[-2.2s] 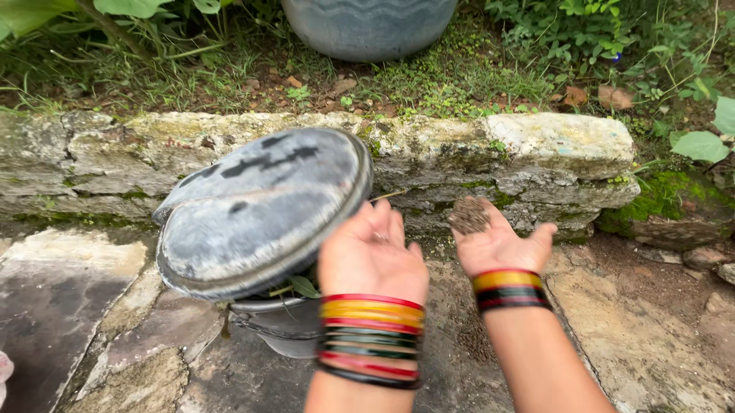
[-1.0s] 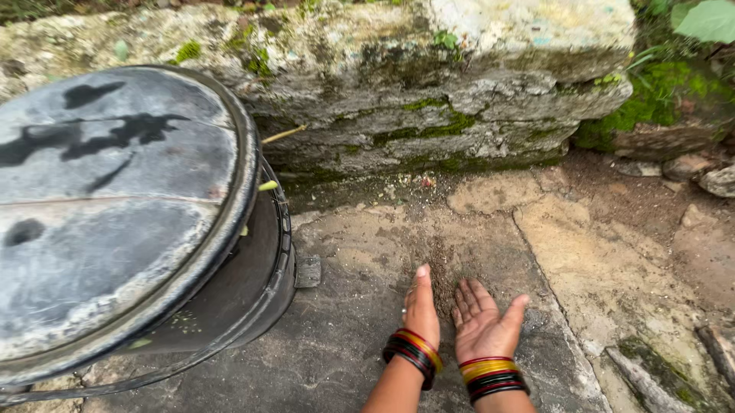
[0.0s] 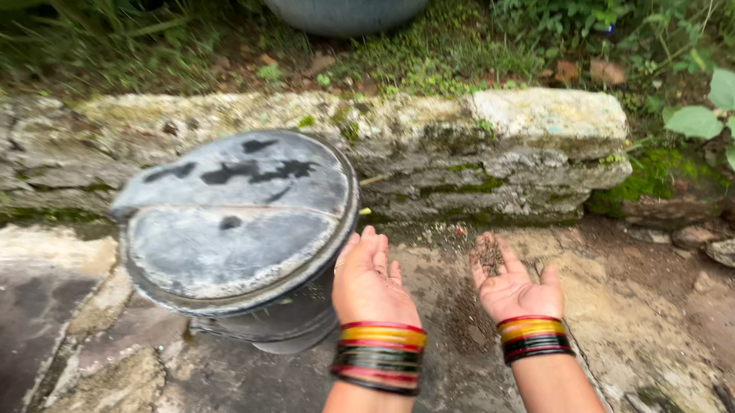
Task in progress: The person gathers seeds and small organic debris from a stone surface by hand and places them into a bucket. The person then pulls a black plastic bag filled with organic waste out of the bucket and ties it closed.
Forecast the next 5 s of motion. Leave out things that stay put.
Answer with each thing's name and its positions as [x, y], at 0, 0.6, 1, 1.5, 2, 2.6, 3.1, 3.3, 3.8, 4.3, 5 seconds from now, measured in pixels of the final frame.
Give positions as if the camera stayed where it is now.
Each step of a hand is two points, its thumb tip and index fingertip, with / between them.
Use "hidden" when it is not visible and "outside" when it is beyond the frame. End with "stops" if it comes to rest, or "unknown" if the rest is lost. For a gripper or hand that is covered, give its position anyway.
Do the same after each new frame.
grey round bucket lid: [238, 218] [221, 191] [238, 216] [238, 216] [238, 216] [238, 216] [220, 184] [208, 172] [234, 211] stops
handful of brown seeds and debris: [489, 255] [481, 291] [476, 314] [490, 316] [503, 317] [478, 230] [419, 184] [434, 226] [469, 323] [488, 337] [494, 293]
left hand: [370, 240]/[351, 231] [307, 183]/[345, 162] [408, 246]/[415, 234] [479, 285]/[471, 275] [484, 265]/[494, 275] [371, 219]/[364, 213] [334, 180]/[320, 157] [284, 157]/[312, 139] [394, 250]/[373, 233] [479, 364]/[458, 317] [502, 340]/[490, 296]
right hand: [558, 265]/[493, 236] [492, 148]/[397, 149] [562, 257]/[498, 251] [487, 291]/[485, 281] [556, 311]/[497, 299] [560, 237]/[482, 209] [502, 189]/[426, 162] [438, 124]/[336, 135] [564, 253]/[493, 240] [524, 328]/[510, 317] [560, 328]/[489, 302]

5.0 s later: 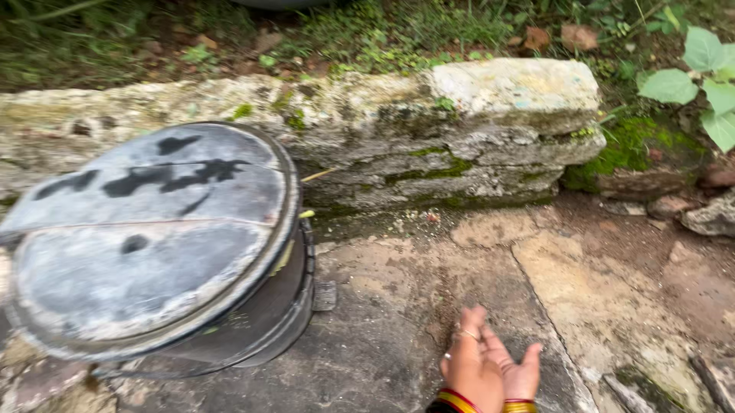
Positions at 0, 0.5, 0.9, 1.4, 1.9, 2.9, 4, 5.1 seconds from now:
grey round bucket lid: [152, 235] [175, 231] [149, 202] [165, 240] [165, 240] [165, 240] [175, 214] [170, 235]
handful of brown seeds and debris: [467, 303] [469, 261] [462, 283] [453, 309] [453, 309] [469, 310] [408, 219] hidden
left hand: [479, 349]/[465, 301] [285, 268]/[297, 246] [166, 246]/[239, 198] [422, 267]/[425, 248] [455, 270]/[439, 248] [463, 326]/[456, 292] [227, 247]/[270, 214] [466, 355]/[456, 310]
right hand: [540, 330]/[465, 306] [556, 273]/[478, 236] [425, 132]/[327, 139] [514, 261]/[463, 259] [463, 279]/[461, 258] [519, 316]/[469, 304] [498, 208]/[414, 183] [525, 295]/[487, 291]

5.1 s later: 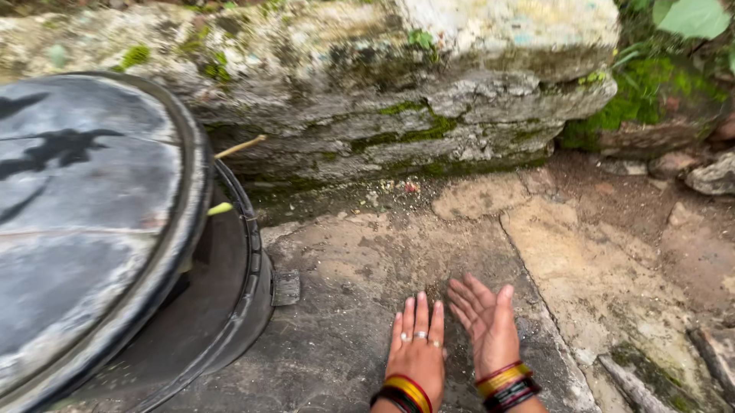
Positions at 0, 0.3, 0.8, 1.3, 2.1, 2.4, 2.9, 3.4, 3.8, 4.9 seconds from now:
grey round bucket lid: [78, 235] [78, 235] [78, 235] [80, 205] [78, 224] stops
handful of brown seeds and debris: hidden hidden hidden [386, 210] [433, 287] [443, 302] [443, 302] [443, 302] [451, 304] [469, 309]
left hand: [445, 351]/[433, 301] [446, 336]/[440, 300] [456, 350]/[454, 295] [117, 306]/[152, 233] [426, 336]/[388, 285] [472, 364]/[434, 340] [453, 294]/[428, 241] [418, 301]/[403, 257] [467, 325]/[450, 278] [436, 340]/[434, 334]
right hand: [513, 287]/[469, 277] [493, 332]/[462, 303] [521, 311]/[457, 292] [502, 217]/[393, 173] [527, 240]/[431, 235] [495, 251]/[450, 250] [459, 260]/[457, 229] [478, 307]/[475, 267] [523, 312]/[465, 296] [489, 295]/[474, 286]

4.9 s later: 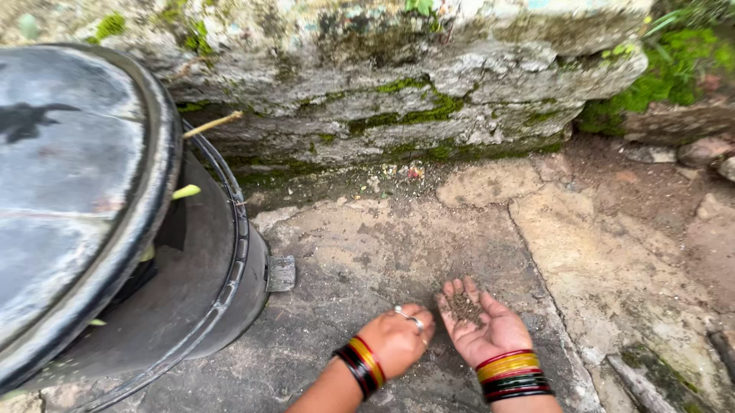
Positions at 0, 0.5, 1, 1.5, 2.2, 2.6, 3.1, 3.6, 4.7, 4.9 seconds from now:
grey round bucket lid: [67, 201] [67, 201] [67, 201] [67, 201] outside outside outside [90, 94] [243, 138] [265, 121]
handful of brown seeds and debris: [463, 306] [450, 311] [459, 328] [391, 289] outside outside hidden hidden hidden hidden
left hand: [426, 338]/[424, 331] [413, 322]/[442, 309] [405, 349]/[409, 325] [418, 347]/[405, 338] unknown
right hand: [485, 292]/[469, 282] [466, 295]/[453, 293] [476, 306]/[467, 301] [402, 267]/[376, 270] outside outside outside [173, 106]/[233, 143] outside outside

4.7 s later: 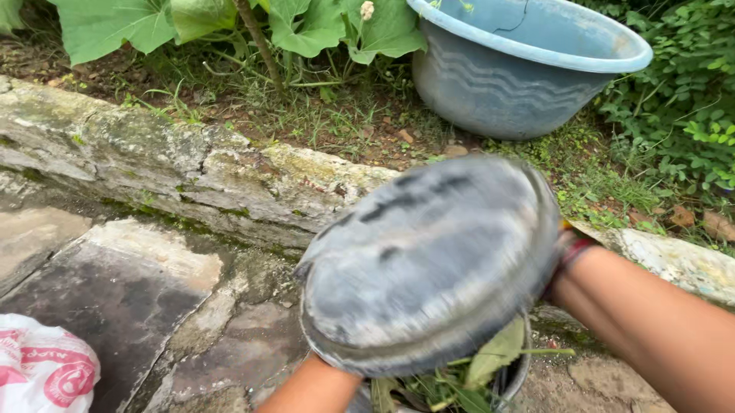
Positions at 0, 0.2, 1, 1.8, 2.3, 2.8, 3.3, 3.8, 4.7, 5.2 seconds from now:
grey round bucket lid: [431, 266] [451, 261] [399, 222] [397, 199] [358, 170] [390, 182] [350, 172] [364, 179] [422, 248] [394, 253]
black plastic bag of waste: [450, 384] [472, 368] [429, 338] [424, 326] [419, 324] [428, 340] [418, 335] [411, 338] [429, 354] [447, 325]
left hand: [419, 283]/[403, 254] [428, 292]/[419, 263] [407, 239]/[408, 221] [426, 256]/[440, 251] [428, 277]/[442, 261] [408, 311]/[425, 300] [400, 280]/[411, 268] [396, 277]/[394, 257] [382, 290]/[375, 289] [386, 301]/[378, 301]
right hand: [476, 207]/[480, 216] [450, 227]/[454, 229] [459, 378]/[457, 367] [441, 262]/[442, 259] [446, 230]/[443, 236] [430, 269]/[440, 249] [412, 257]/[415, 236] [396, 290]/[419, 229] [427, 301]/[436, 274] [466, 293]/[478, 272]

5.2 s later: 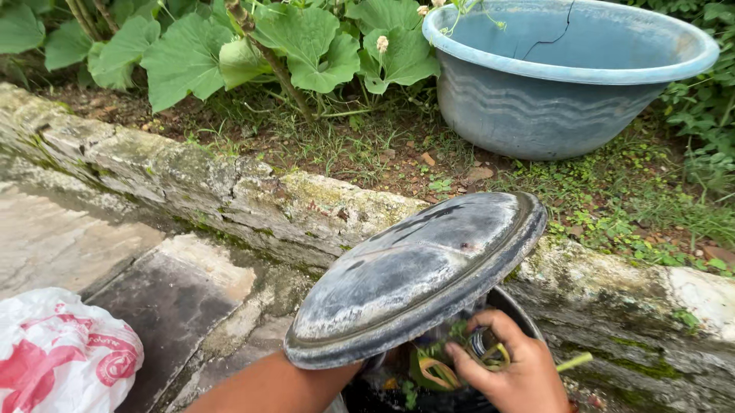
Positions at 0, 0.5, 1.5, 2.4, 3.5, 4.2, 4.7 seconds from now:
grey round bucket lid: [416, 279] [393, 257] [364, 259] [380, 248] [360, 249] [407, 352] [407, 352]
black plastic bag of waste: [431, 379] [423, 362] [419, 362] [442, 374] outside outside outside
left hand: [387, 337]/[382, 335] [395, 344]/[389, 340] [394, 359]/[387, 351] [390, 335]/[382, 330] outside outside outside
right hand: [446, 349]/[466, 325] [445, 330]/[465, 309] [447, 333]/[466, 302] [480, 337]/[493, 317] unknown

